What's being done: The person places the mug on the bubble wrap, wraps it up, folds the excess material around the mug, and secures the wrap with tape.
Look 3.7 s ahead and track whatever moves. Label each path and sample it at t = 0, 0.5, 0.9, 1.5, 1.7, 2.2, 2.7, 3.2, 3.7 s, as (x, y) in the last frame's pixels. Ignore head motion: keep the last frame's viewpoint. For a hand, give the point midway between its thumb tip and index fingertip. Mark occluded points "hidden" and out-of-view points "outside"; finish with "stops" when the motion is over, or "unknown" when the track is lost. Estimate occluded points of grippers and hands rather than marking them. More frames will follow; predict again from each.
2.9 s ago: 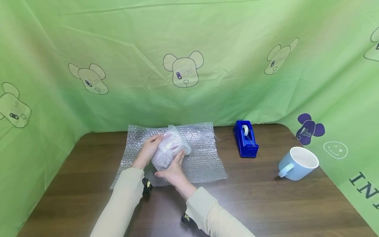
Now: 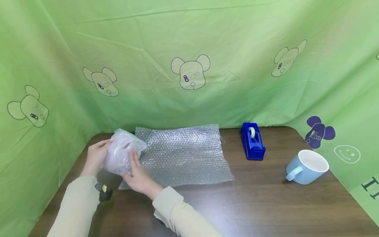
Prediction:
bubble-wrapped pink bundle: (123, 152) (118, 155) (115, 157) (117, 158) (116, 158) (116, 158) (115, 158) (112, 156) (112, 156)
left hand: (114, 141) (108, 144) (106, 146) (102, 148) (103, 148) (100, 148) (93, 144) (108, 131) (140, 138)
right hand: (129, 163) (122, 169) (119, 173) (120, 174) (120, 174) (118, 174) (130, 167) (154, 155) (186, 143)

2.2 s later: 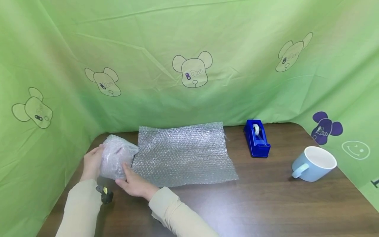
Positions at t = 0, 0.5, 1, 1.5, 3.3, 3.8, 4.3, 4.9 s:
bubble-wrapped pink bundle: (117, 157) (117, 158) (107, 155) stops
bubble wrap sheet: (182, 154) (182, 154) (182, 154) (182, 154) (182, 155) (184, 154) (189, 158) (189, 157)
light blue mug: (314, 164) (314, 164) (314, 164) (314, 164) (313, 162) (305, 155) (306, 155) (296, 151)
left hand: (104, 147) (97, 143) (111, 130) (142, 138) (151, 161) (152, 162) (155, 163) (151, 161)
right hand: (122, 173) (133, 166) (157, 154) (189, 142) (319, 167) (295, 162) (294, 164) (286, 160)

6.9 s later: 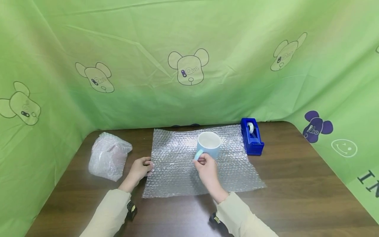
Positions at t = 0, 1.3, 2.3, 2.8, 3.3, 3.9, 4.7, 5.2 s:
bubble wrap sheet: (198, 161) (199, 161) (200, 162) (199, 163) (199, 163) (185, 162) stops
left hand: (154, 163) (155, 164) (155, 156) stops
right hand: (198, 162) (194, 167) (261, 170) (259, 181) (258, 174) (236, 146) (221, 140) (216, 147)

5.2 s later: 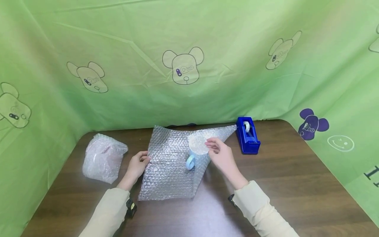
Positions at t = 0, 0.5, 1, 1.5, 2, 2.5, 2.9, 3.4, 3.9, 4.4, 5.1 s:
bubble wrap sheet: (179, 162) (179, 162) (179, 162) (179, 162) (179, 162) (179, 162) (179, 161) (178, 161) (179, 161) (181, 161) (188, 166)
left hand: (151, 156) (151, 156) (152, 157) (151, 157) (152, 156) (151, 157) (151, 157) (152, 155) (160, 144) (170, 140) (192, 144)
right hand: (212, 146) (209, 154) (209, 158) (206, 157) (206, 160) (207, 161) stops

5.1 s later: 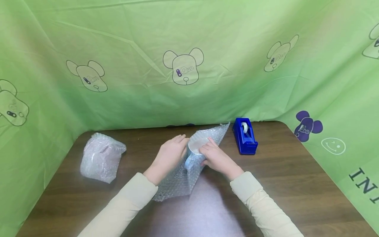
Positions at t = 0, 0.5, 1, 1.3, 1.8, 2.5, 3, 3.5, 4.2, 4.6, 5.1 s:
bubble wrap sheet: (187, 166) (193, 166) (191, 164) (191, 163) (191, 163) (192, 162) (193, 162) stops
left hand: (191, 144) (198, 152) (198, 146) (197, 140) (196, 141) (195, 143) (195, 143) (198, 142) (200, 144) (197, 145) (195, 144)
right hand: (207, 163) (204, 161) (204, 162) (204, 162) (203, 161) (205, 161) (205, 153) (206, 156) (207, 158) (205, 154) (219, 138)

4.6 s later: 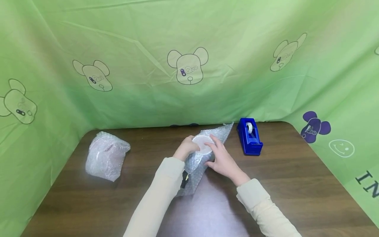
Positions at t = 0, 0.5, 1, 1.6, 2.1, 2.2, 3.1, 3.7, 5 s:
right hand: (209, 155) (223, 138) (226, 143) unknown

